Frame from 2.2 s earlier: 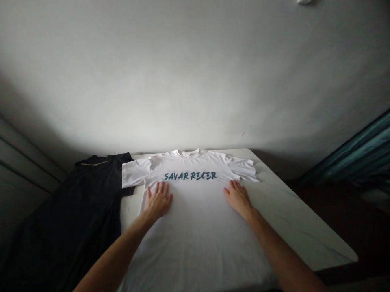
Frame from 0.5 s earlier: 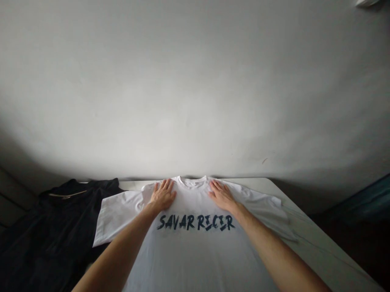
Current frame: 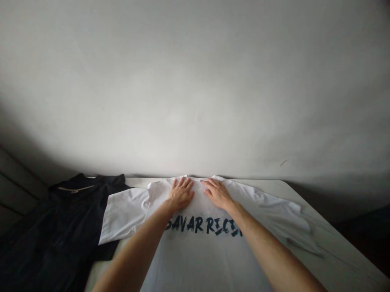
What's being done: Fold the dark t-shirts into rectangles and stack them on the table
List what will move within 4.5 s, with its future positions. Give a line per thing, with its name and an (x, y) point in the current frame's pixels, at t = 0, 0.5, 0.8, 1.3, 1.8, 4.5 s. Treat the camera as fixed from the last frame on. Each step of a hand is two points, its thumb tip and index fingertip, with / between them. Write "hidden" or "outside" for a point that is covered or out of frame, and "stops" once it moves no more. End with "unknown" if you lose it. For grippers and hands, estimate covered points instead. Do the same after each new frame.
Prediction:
left hand: (193, 193)/(194, 183) (181, 192)/(181, 182) (187, 196)/(187, 185) (188, 195)/(187, 184) (175, 250)/(176, 227) outside/(97, 263)
right hand: (204, 190)/(200, 183) (203, 190)/(202, 180) (223, 193)/(223, 182) (231, 215)/(231, 199) (225, 231)/(225, 212) (131, 246)/(144, 219)

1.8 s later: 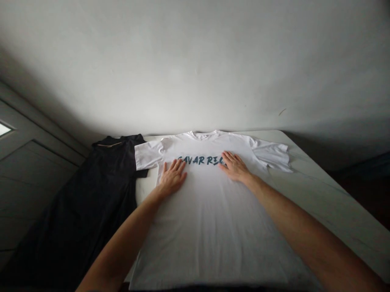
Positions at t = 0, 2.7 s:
left hand: (185, 172)/(185, 162) (136, 186)/(138, 177)
right hand: (221, 163)/(222, 154) (156, 171)/(162, 159)

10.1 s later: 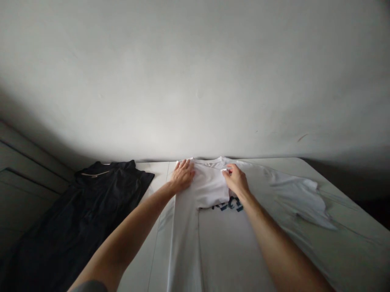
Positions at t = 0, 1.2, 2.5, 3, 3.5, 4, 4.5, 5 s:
right hand: (224, 172)/(225, 166) (224, 198)/(225, 191) (203, 183)/(205, 171) (203, 183)/(205, 171) (203, 183)/(205, 171) (203, 183)/(206, 171) (200, 204)/(195, 191) (189, 285)/(184, 248)

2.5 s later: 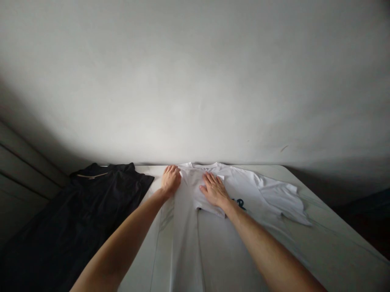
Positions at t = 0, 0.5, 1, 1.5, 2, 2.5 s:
left hand: (179, 174)/(181, 171) (179, 174)/(179, 168) (186, 176)/(183, 168) (184, 225)/(185, 204) outside/(172, 272) outside
right hand: (201, 186)/(203, 175) (201, 186)/(203, 175) (201, 186)/(203, 175) (201, 186)/(203, 175) (200, 204)/(194, 192) (192, 279)/(185, 246)

